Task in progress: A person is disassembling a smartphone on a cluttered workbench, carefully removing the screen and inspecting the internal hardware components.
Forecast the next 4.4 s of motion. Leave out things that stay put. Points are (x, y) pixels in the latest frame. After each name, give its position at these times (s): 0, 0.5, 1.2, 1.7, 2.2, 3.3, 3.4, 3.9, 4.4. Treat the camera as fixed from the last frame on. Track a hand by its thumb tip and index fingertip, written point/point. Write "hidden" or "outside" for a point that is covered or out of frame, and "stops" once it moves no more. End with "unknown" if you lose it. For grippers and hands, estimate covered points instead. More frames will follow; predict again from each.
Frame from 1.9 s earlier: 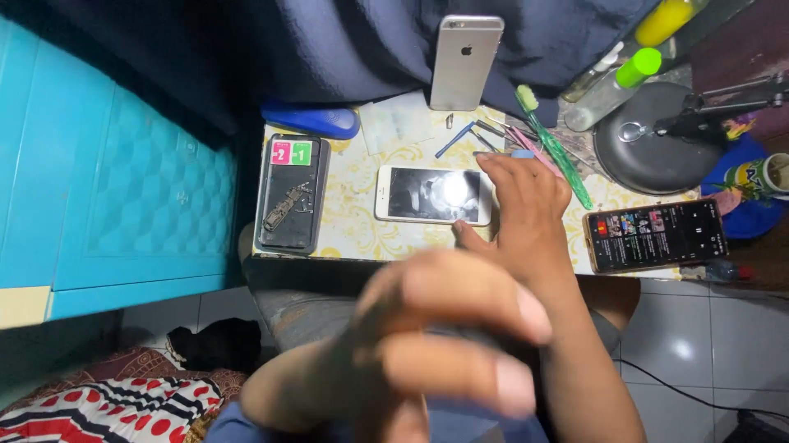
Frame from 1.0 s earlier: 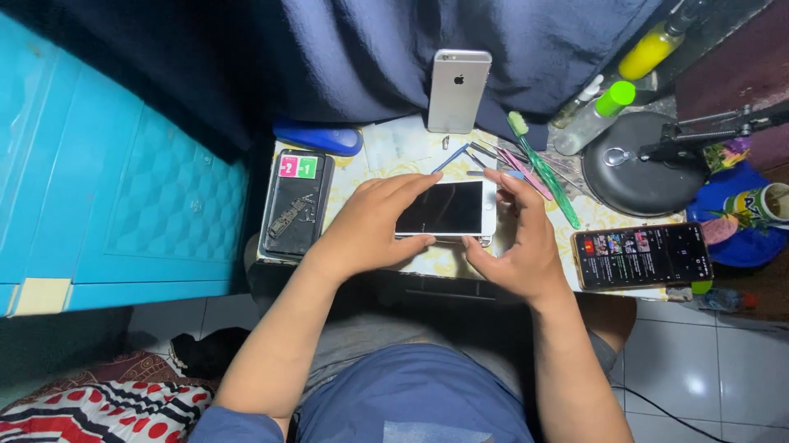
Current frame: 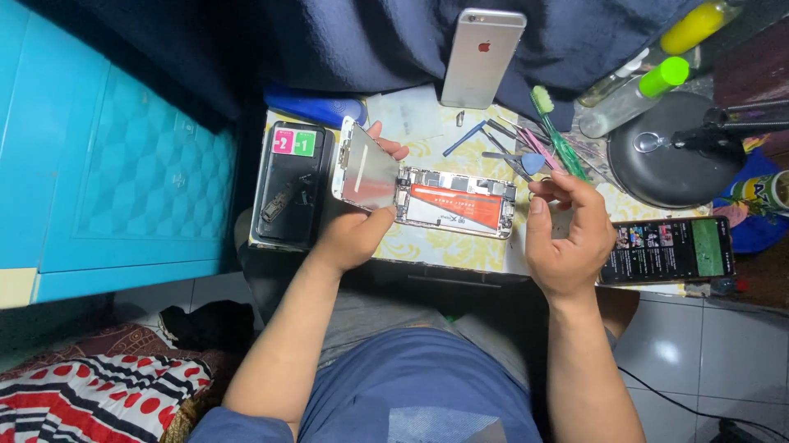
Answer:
thin blue pry tool: (465, 138) (465, 138) (465, 138) (465, 138) (455, 144) (457, 161) stops
left hand: (391, 231)/(393, 201) (397, 207)/(401, 167) (407, 201)/(396, 228) (399, 201)/(400, 174) (400, 184)/(387, 130) (411, 195)/(387, 127) stops
right hand: (539, 199)/(554, 174) (533, 194)/(536, 176) (514, 191)/(508, 186) (541, 176)/(550, 159) (478, 140)/(463, 136) (451, 167)/(442, 159) stops

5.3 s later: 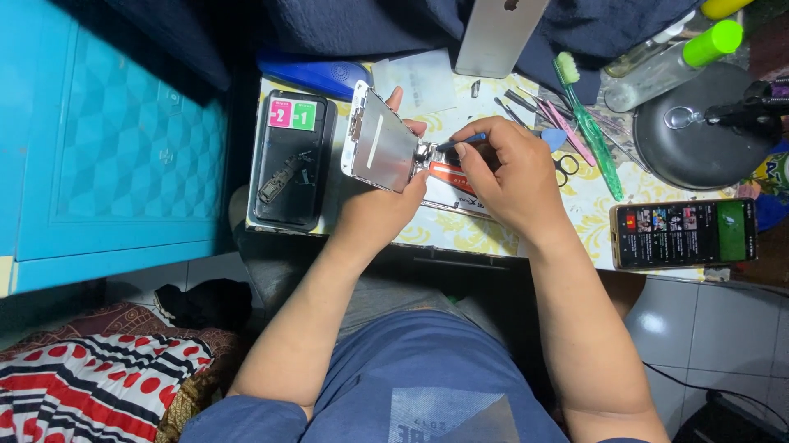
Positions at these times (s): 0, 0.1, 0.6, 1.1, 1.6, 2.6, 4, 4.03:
thin blue pry tool: (466, 140) (471, 136) (487, 153) (459, 154) stops
right hand: (463, 145)/(457, 140) (471, 139)/(466, 134) (488, 149)/(474, 147) (462, 154)/(454, 155) (460, 162)/(453, 156) (461, 157)/(454, 161) stops

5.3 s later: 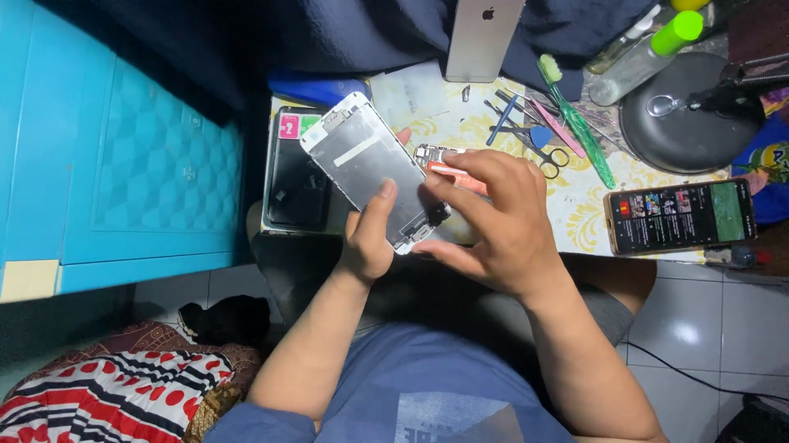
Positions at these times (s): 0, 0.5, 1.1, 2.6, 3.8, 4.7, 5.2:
white smartphone screen assembly: (374, 170) (412, 179) (435, 203) (467, 234) (506, 200) (488, 202) (484, 195)
left hand: (397, 179)/(406, 137) (419, 180)/(418, 155) (434, 287)/(403, 204) (438, 237)/(474, 223) (466, 272)/(480, 268) (469, 250)/(480, 211) (478, 249)/(478, 218)
right hand: (415, 245)/(435, 183) (447, 222)/(462, 225) (454, 239)/(483, 195) (476, 245)/(502, 231) (523, 288)/(508, 281) (510, 266)/(505, 269) (498, 252)/(505, 247)

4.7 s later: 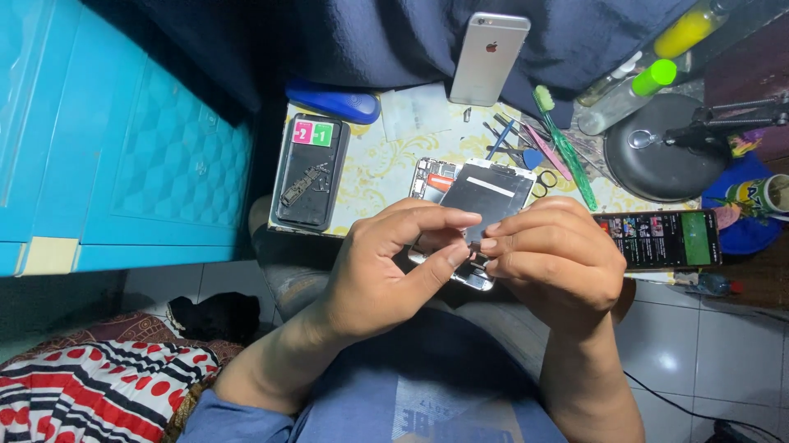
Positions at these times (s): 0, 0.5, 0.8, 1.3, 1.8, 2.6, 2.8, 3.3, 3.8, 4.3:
white smartphone screen assembly: (481, 209) (478, 203) (470, 207) (467, 173) (498, 78) (399, 62) (397, 62) (410, 50) (416, 51) (417, 51)
left hand: (462, 250)/(474, 217) (470, 250)/(471, 223) (465, 253)/(462, 213) (425, 204)/(415, 159) (441, 158)/(426, 122) (424, 191)/(396, 182) (419, 188)/(402, 172) (396, 76)/(395, 73) (392, 70)/(391, 61) (377, 109)/(370, 73)
right hand: (496, 266)/(492, 270) (487, 254)/(493, 252) (478, 250)/(485, 250) (488, 171)/(522, 165) (534, 77)/(570, 71) (437, 33)/(431, 21) (435, 37)/(429, 24) (437, 100)/(435, 89) (553, 193)/(552, 186) (533, 196)/(532, 193)

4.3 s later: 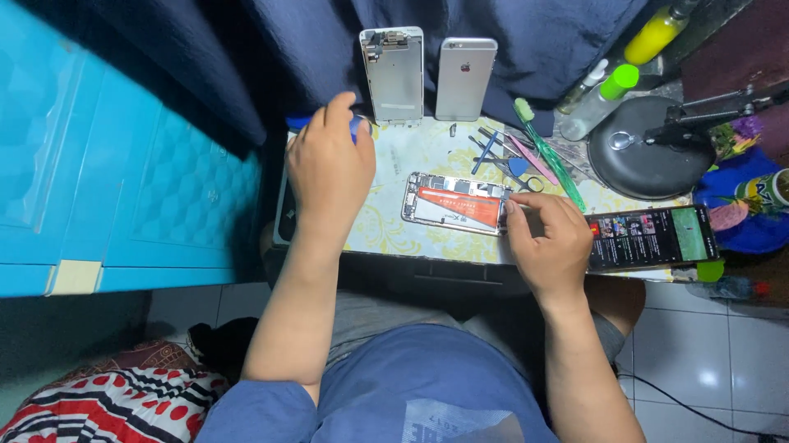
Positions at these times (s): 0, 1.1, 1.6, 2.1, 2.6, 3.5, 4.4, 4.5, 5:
translucent white plastic sheet: (388, 150) (340, 109) (336, 98) (341, 97) (337, 96) (319, 106) stops
blue oblong battery-powered device: (327, 126) (327, 126) (327, 126) (327, 126) (327, 126) (320, 126) (287, 145) (326, 172) (408, 206)
left hand: (362, 129)/(354, 98) (329, 114)/(328, 123) (310, 96)/(316, 92) (339, 102)/(318, 101) (329, 91)/(319, 109) (304, 133)/(319, 100) (281, 178)/(283, 123) (322, 210)/(319, 151) (402, 236)/(385, 205)
right hand: (515, 200)/(514, 198) (496, 206)/(500, 209) (500, 208)/(501, 211) (499, 209)/(501, 212) (498, 207)/(500, 211) (498, 207)/(500, 213) (497, 212)/(503, 201) (459, 221)/(479, 184) (429, 200)/(446, 180)

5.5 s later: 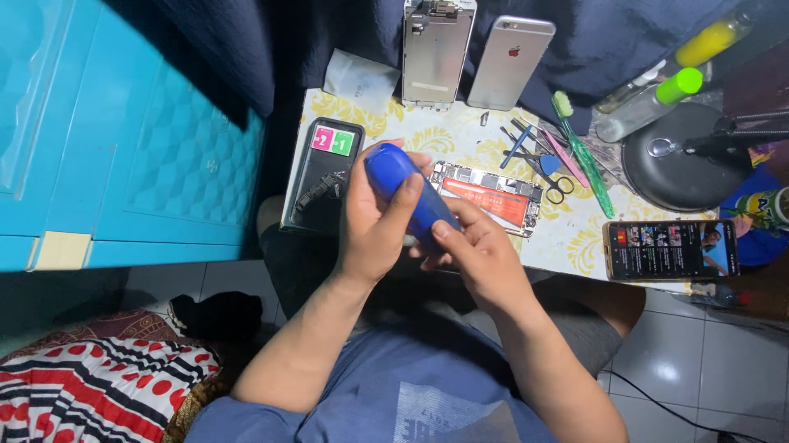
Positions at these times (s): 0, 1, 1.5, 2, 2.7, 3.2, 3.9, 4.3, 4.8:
blue oblong battery-powered device: (413, 197) (427, 199) (414, 202) (445, 231) (459, 251) (448, 237) (441, 242) (442, 239) (479, 260)
blue battery cover: (394, 175) (418, 166) (408, 176) (458, 205) (478, 220) (504, 282) (463, 297) (471, 292) (497, 235)
left hand: (413, 178)/(393, 139) (425, 179)/(408, 132) (383, 169)/(403, 144) (397, 196)/(443, 173) (428, 188)/(481, 189) (393, 203)/(459, 186) (414, 210)/(463, 184) (421, 200)/(456, 179) (474, 243)/(495, 212)
right hand: (440, 220)/(430, 214) (435, 240)/(423, 220) (437, 238)/(447, 216) (459, 204)/(474, 183) (461, 201)/(482, 187) (470, 280)/(486, 239) (439, 287)/(439, 262) (444, 295)/(443, 247) (532, 186)/(508, 205)

